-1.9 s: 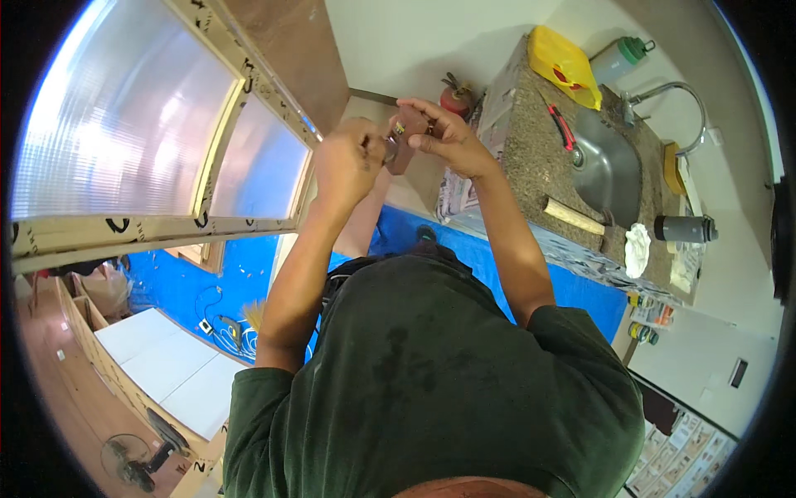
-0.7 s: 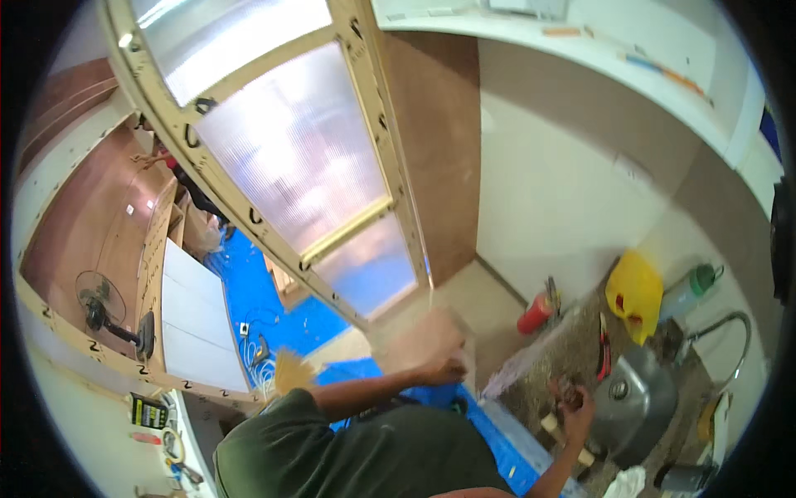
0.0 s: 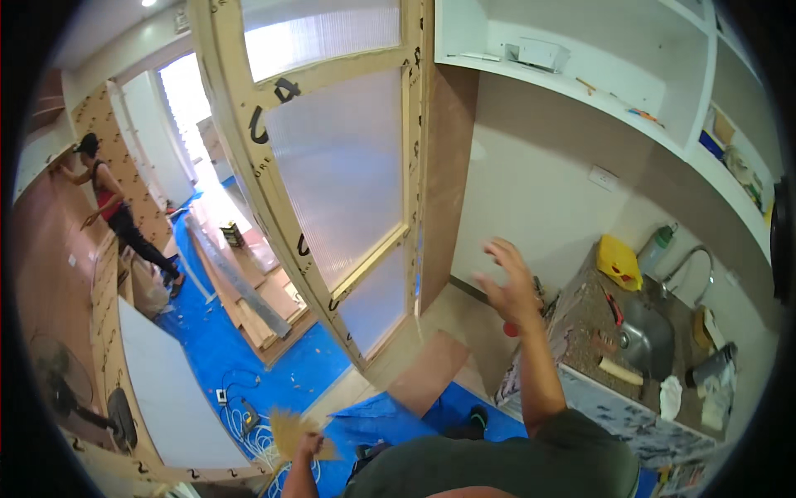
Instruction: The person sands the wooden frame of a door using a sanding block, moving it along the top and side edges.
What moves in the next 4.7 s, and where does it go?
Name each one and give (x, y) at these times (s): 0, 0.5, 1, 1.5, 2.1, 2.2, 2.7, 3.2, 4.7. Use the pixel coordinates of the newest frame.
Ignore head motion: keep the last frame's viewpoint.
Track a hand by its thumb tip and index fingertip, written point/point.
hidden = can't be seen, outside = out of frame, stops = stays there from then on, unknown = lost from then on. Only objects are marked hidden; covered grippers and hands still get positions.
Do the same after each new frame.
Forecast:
wooden door with translucent panels: (342, 174) (342, 174) (322, 253) (336, 193) (330, 191) (338, 201) (329, 162) (344, 129) (353, 132)
left hand: (323, 438)/(323, 438) (318, 494)/(320, 495) (266, 458)/(268, 460) (263, 338)/(266, 341) (343, 221)/(353, 217) (365, 194)/(379, 185) (408, 119)/(426, 111) (409, 113)/(430, 114) (416, 114)/(433, 116)
right hand: (480, 275)/(488, 242) (299, 216)/(314, 171) (251, 195)/(257, 151) (289, 200)/(310, 183) (199, 257)/(243, 263) (187, 254)/(221, 269) (181, 239)/(182, 259) (177, 203)/(162, 221) (163, 243)/(150, 304)

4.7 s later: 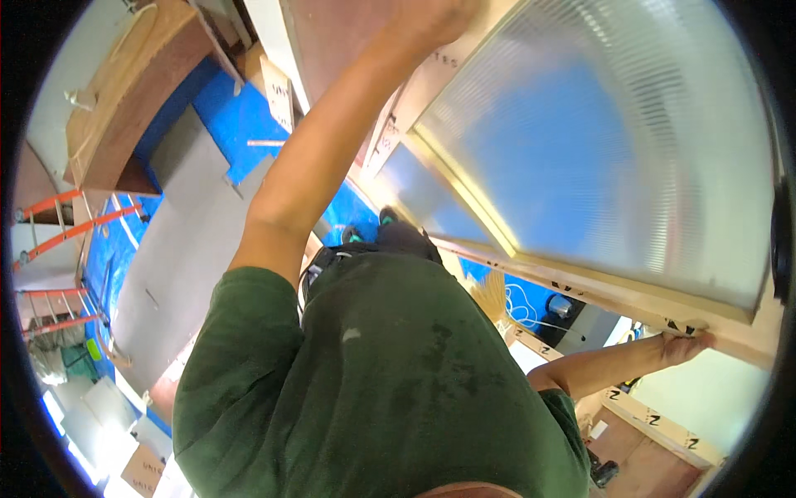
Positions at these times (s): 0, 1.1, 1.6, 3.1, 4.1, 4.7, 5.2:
small wooden hand plane (sanding block): hidden hidden hidden (538, 23) (536, 23) (573, 45) (582, 51)
wooden door with translucent panels: (597, 156) (612, 208) (601, 179) stops
left hand: outside outside outside (495, 190)/(488, 192) (548, 26)/(538, 21) (584, 52)/(583, 42) (596, 60)/(585, 51)
right hand: (711, 344)/(718, 318) (704, 339)/(719, 318) (586, 293)/(620, 252) (576, 200)/(573, 196) (593, 144)/(590, 143) (592, 44)/(575, 38) (578, 16)/(560, 22)

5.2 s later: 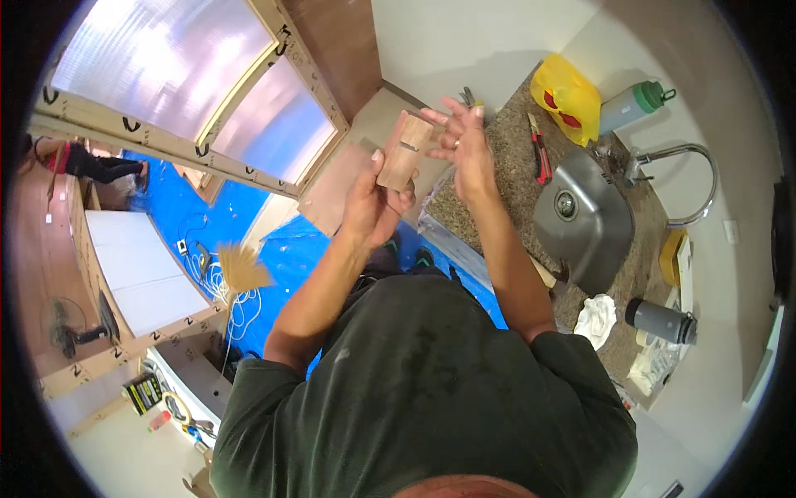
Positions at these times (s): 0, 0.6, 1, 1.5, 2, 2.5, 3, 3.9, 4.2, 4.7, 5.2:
small wooden hand plane (sanding block): (405, 151) (376, 174) (331, 193) (240, 207) (214, 228) (212, 245) (211, 220) (229, 138) (220, 141) (182, 125) (223, 111)
wooden door with translucent panels: (162, 56) (162, 56) (162, 56) (162, 56) (159, 41) (157, 33) (155, 32) (151, 7) (149, 12) (147, 23) (152, 45)
left hand: (373, 151)/(403, 149) (342, 178)/(376, 161) (310, 214)/(339, 190) (240, 227)/(249, 198) (216, 238)/(221, 222) (215, 251)/(217, 239) (217, 224)/(217, 217) (235, 139)/(236, 139) (226, 143)/(226, 143) (188, 127)/(195, 126) (223, 114)/(228, 109)
right hand: (464, 107)/(442, 102) (390, 169)/(374, 152) (350, 179)/(342, 179) (214, 54)/(215, 35) unknown

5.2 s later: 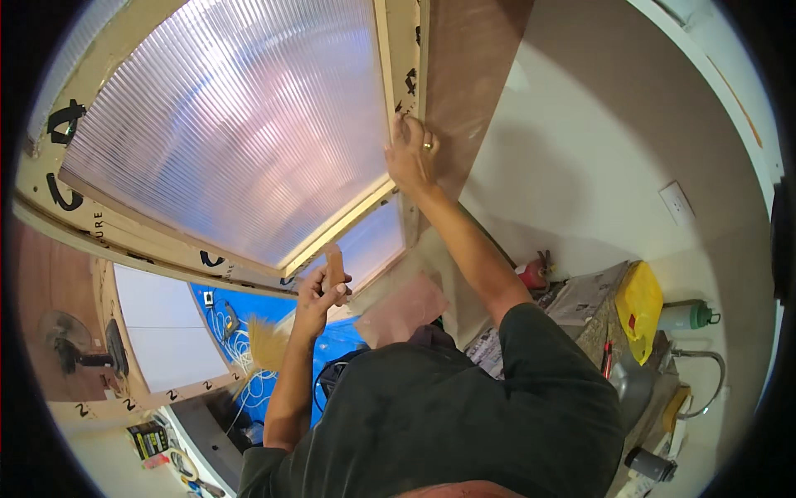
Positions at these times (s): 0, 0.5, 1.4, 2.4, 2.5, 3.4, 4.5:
small wooden hand plane (sanding block): (336, 271) (244, 94) (198, 15) outside outside outside outside
wooden door with translucent panels: (243, 131) (265, 103) (272, 97) (279, 101) (279, 101) (273, 90) (271, 104)
left hand: (343, 287)/(341, 270) (251, 123)/(218, 77) (191, 43)/outside (230, 10)/outside (238, 3)/outside outside (211, 18)/outside
right hand: (387, 149)/(397, 116) (412, 36)/(442, 8) outside outside outside outside (398, 4)/outside

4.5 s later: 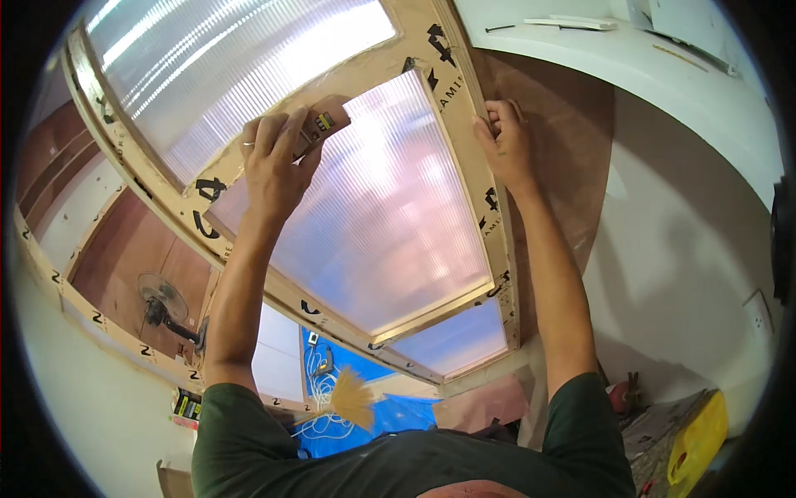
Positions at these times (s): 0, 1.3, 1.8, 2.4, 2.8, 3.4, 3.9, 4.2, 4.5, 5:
small wooden hand plane (sanding block): (313, 128) (403, 74) (432, 80) (452, 126) (466, 173) (487, 232) (499, 278) (490, 300) (477, 291) (320, 131)
wooden door with translucent panels: (373, 205) (379, 207) (369, 203) (376, 218) (381, 228) (372, 235) (385, 223) (357, 226) (363, 187) (372, 210)
left hand: (314, 140)/(304, 107) (387, 88)/(404, 50) (419, 82)/(447, 69) (451, 127)/(472, 122) (464, 162)/(484, 160) (478, 229)/(479, 231) (491, 273)/(493, 271) (489, 305)/(497, 301) (456, 293)/(474, 281) (326, 149)/(306, 117)
right hand: (475, 121)/(483, 109) (476, 120)/(484, 109) (474, 120)/(481, 109) (478, 121)/(483, 107) (481, 113)/(487, 107) (472, 114)/(485, 110) (468, 111)/(481, 105) (461, 113)/(475, 109) (481, 117)/(489, 105) (478, 119)/(486, 109)

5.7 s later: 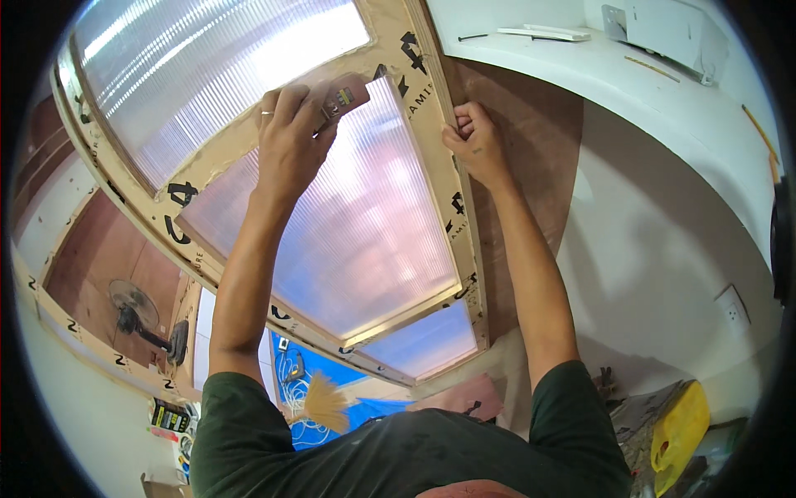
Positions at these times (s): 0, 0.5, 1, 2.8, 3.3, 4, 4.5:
small wooden hand plane (sanding block): (333, 101) (374, 77) (393, 77) (470, 284) (437, 306) (225, 198) (229, 198)
wooden door with translucent panels: (342, 212) (343, 213) (337, 214) (377, 237) (333, 219) (336, 219) (324, 222)
left hand: (331, 120)/(326, 82) (358, 92)/(374, 55) (380, 81)/(401, 67) (464, 280)/(468, 276) (416, 313)/(436, 299) (241, 204)/(215, 180) (249, 205)/(219, 180)
right hand: (442, 129)/(452, 116) (440, 130)/(450, 115) (443, 128)/(451, 115) (440, 114)/(456, 107) (436, 131)/(448, 114) (422, 166)/(453, 121) (410, 113)/(403, 71)

